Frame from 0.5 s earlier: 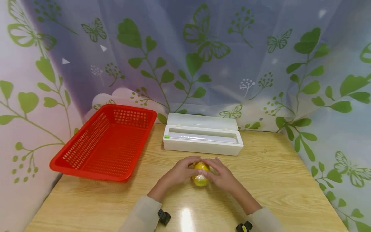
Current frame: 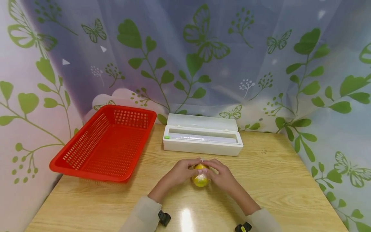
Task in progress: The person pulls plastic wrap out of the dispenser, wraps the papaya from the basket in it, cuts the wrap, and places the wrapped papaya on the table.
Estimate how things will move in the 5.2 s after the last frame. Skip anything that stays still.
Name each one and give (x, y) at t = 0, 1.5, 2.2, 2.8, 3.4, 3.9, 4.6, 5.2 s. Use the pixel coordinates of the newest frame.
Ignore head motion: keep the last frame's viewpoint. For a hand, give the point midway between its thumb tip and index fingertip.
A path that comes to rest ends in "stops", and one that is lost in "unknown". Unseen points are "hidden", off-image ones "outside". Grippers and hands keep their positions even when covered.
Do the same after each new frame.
left hand: (202, 162) (201, 163) (201, 161) (201, 161) (201, 161) (201, 161) (199, 163) (188, 167)

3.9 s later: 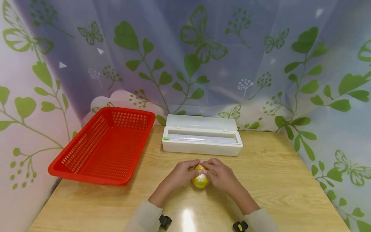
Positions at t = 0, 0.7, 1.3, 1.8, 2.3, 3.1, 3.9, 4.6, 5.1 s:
yellow papaya in plastic wrap: (201, 177) (199, 176) (193, 175) (195, 174) (199, 174) stops
left hand: (201, 162) (198, 164) (188, 168) (190, 168) stops

